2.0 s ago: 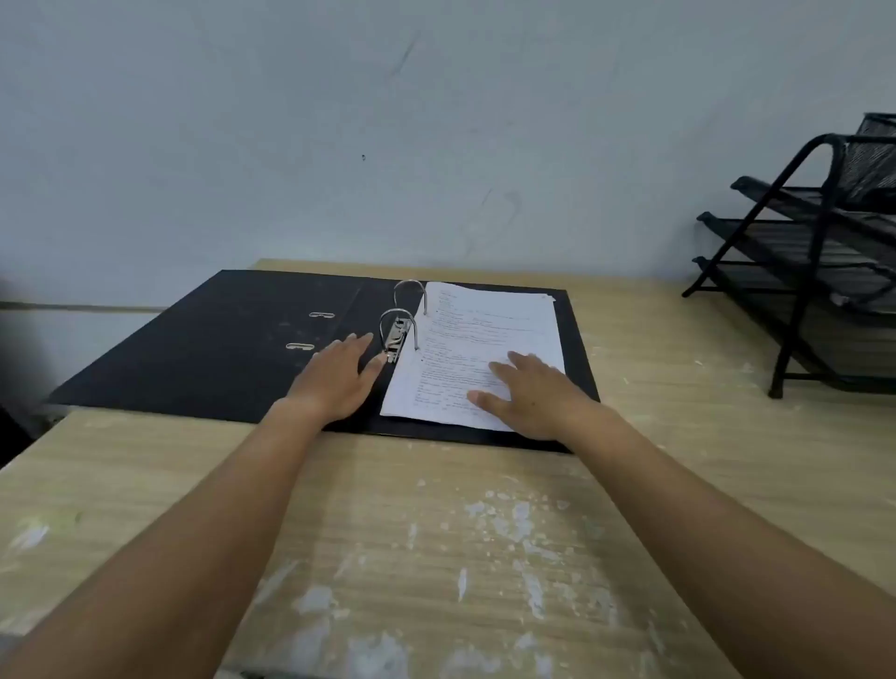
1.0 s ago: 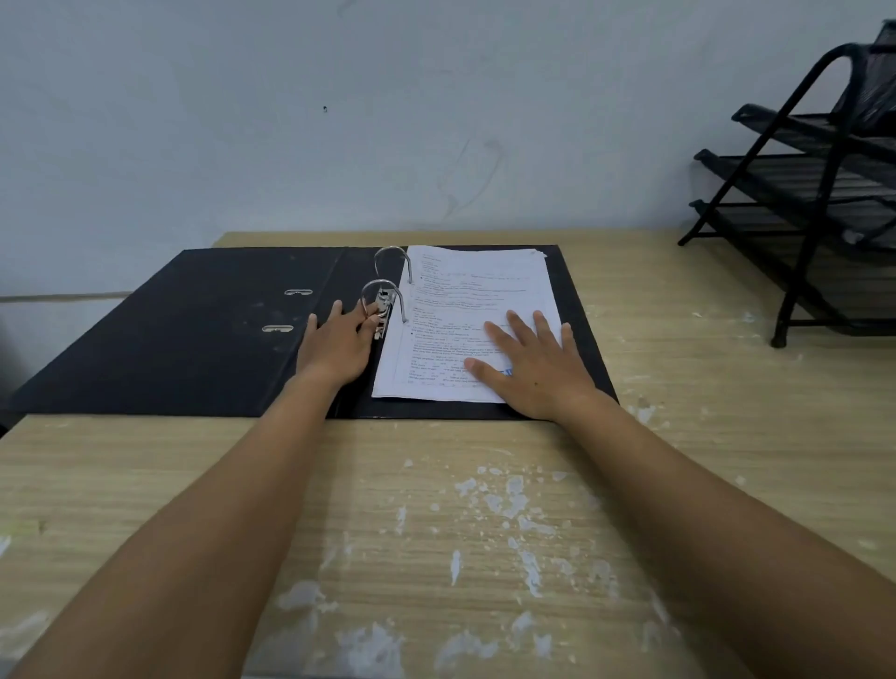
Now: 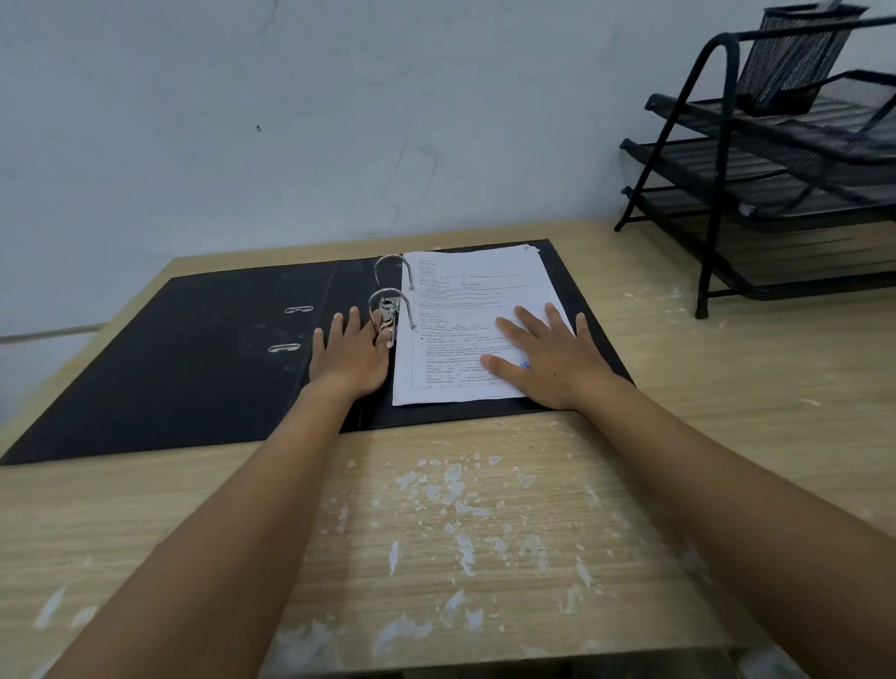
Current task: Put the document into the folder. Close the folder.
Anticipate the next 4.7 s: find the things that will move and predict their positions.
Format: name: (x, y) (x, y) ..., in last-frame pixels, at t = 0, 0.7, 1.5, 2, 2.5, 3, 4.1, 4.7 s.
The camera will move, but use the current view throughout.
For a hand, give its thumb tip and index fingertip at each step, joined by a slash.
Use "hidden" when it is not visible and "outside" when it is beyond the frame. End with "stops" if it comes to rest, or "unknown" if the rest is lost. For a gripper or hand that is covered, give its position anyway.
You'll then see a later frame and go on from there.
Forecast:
black lever arch binder: (357, 339) (400, 331) (416, 341) (416, 342) (405, 352) (405, 352) (390, 360) (404, 356)
left hand: (379, 331)/(373, 307) (423, 319)/(416, 301) (447, 333)/(440, 313) (444, 335)/(441, 315) (424, 365)/(393, 328) (243, 418)/(197, 383) (92, 376)/(24, 395) (119, 344)/(107, 339)
right hand: (485, 359)/(499, 315) (534, 348)/(543, 308) (530, 359)/(552, 318) (531, 362)/(548, 317) (501, 349)/(525, 306) (301, 428)/(325, 348) (276, 426)/(288, 383) (282, 423)/(292, 358)

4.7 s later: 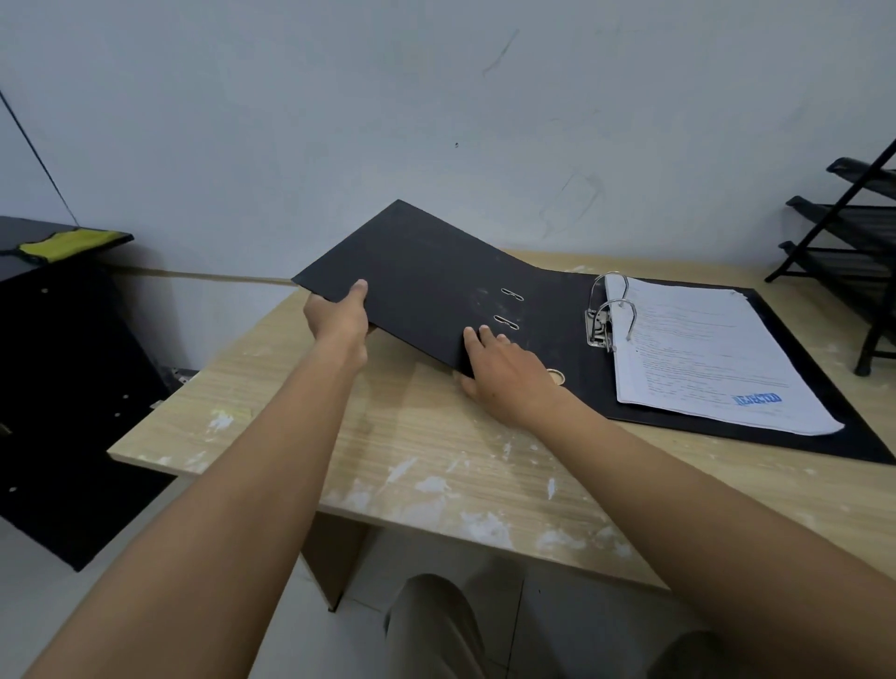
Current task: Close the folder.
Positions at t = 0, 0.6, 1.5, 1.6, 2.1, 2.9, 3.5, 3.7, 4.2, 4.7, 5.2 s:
black lever arch binder: (574, 339) (583, 324) (648, 326) (654, 327) (677, 321) (735, 309) (717, 319) (717, 325) (732, 340) (722, 345) (711, 347)
left hand: (366, 284)/(354, 280) (413, 209)/(416, 195) (577, 213)/(604, 202) (580, 218)/(602, 205) (633, 241)/(650, 217) (721, 311)/(743, 257) (634, 343)/(667, 294) (586, 345)/(628, 298) (598, 349)/(666, 313) (598, 358)/(662, 332) (606, 357)/(669, 332)
right hand: (459, 371)/(471, 324) (509, 359)/(504, 314) (537, 346)/(542, 328) (522, 344)/(537, 329) (642, 373)/(670, 327) (849, 303)/(826, 231) (825, 319)/(780, 271) (832, 316)/(782, 276) (857, 394)/(790, 323) (860, 419)/(785, 345) (834, 434)/(773, 363)

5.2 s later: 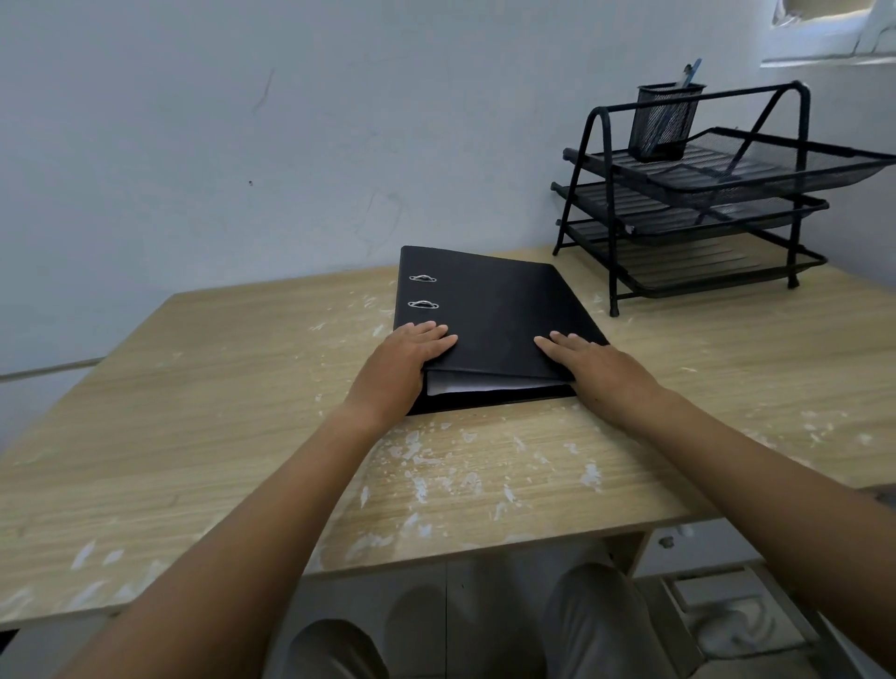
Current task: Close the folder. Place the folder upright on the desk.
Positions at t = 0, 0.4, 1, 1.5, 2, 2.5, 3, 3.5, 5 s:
black lever arch binder: (490, 325) (491, 324) (487, 324) (490, 329) (480, 329) (461, 327) (456, 322) (452, 322) (424, 323)
left hand: (403, 357)/(450, 321) (427, 365)/(452, 324) (442, 311)/(414, 292) (439, 313)/(413, 284) (430, 318)/(397, 296) (430, 323)/(395, 305) (384, 343)/(390, 297) (379, 349)/(398, 279) (395, 380)/(374, 315)
right hand: (589, 371)/(538, 325) (553, 389)/(537, 333) (489, 343)/(504, 321) (489, 338)/(496, 312) (490, 330)/(483, 309) (481, 310)/(469, 298) (432, 316)/(472, 343) (409, 376)/(446, 310) (493, 355)/(479, 292)

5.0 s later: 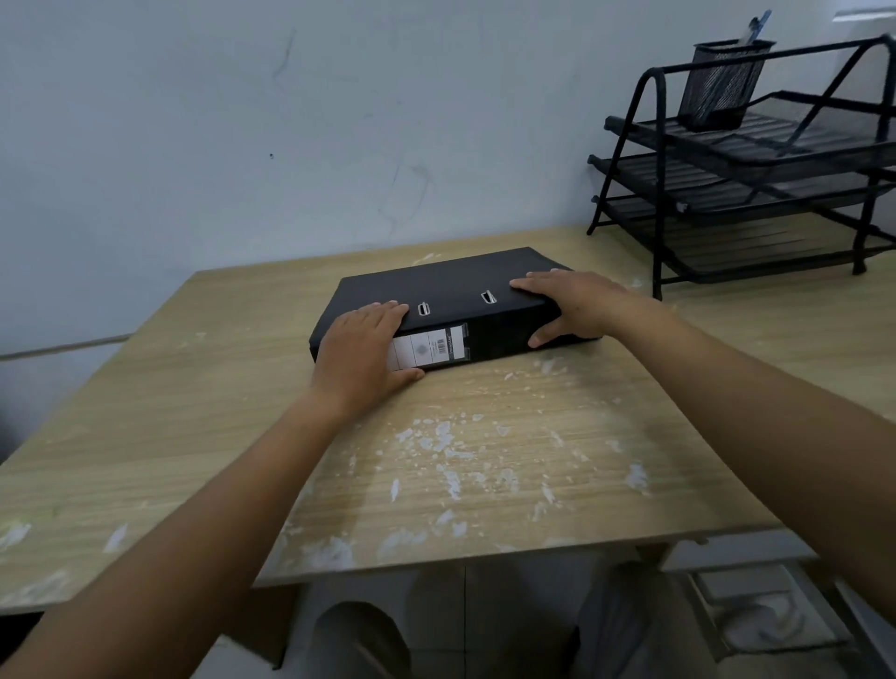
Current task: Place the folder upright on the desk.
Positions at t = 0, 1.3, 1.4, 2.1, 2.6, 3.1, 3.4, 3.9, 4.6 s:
black lever arch binder: (455, 308) (460, 296) (456, 287) (396, 223) (324, 222) (268, 233) (266, 234) (234, 230) (73, 205)
left hand: (424, 368)/(402, 299) (440, 363)/(421, 284) (436, 358)/(411, 279) (415, 300)/(355, 252) (379, 290)/(306, 265) (353, 307)/(275, 288) (359, 330)/(266, 294) (332, 328)/(240, 290) (184, 303)/(92, 256)
right hand: (527, 343)/(512, 276) (547, 298)/(583, 284) (541, 279)/(578, 260) (430, 125)/(476, 38) (265, 116)/outside (149, 169)/(263, 55) (173, 207)/(265, 97) (144, 192)/(222, 85) outside/(63, 74)

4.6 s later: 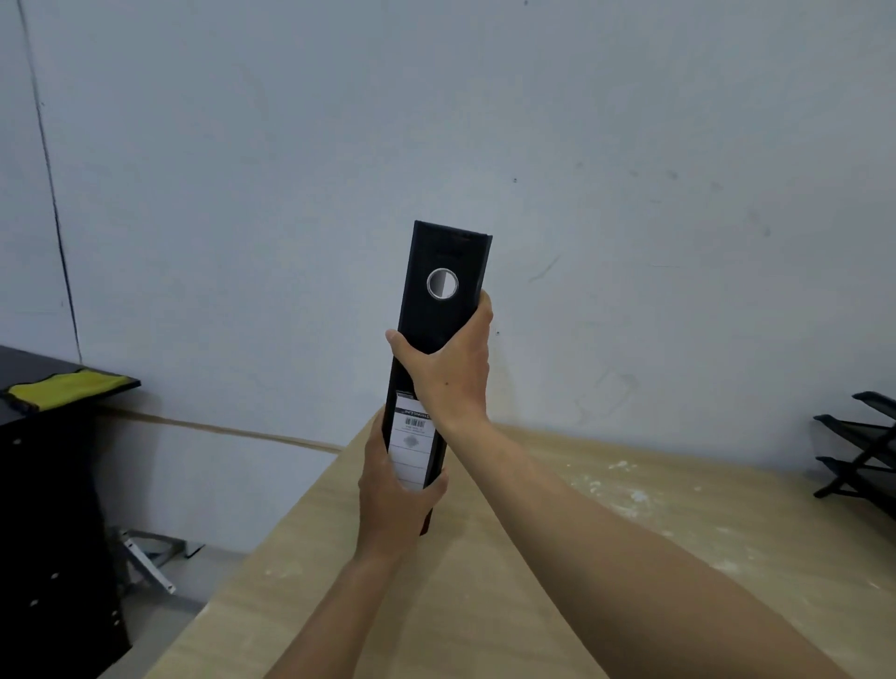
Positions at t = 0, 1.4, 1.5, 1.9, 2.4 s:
black lever arch binder: (426, 375) (409, 371) stops
left hand: (448, 472)/(394, 408) (439, 453)/(384, 404) (437, 453)/(383, 403) (436, 452)/(376, 404) (431, 454)/(382, 415)
right hand: (391, 331)/(469, 284) (373, 361)/(441, 326) (373, 363)/(438, 329) (368, 363)/(434, 326) (377, 366)/(432, 334)

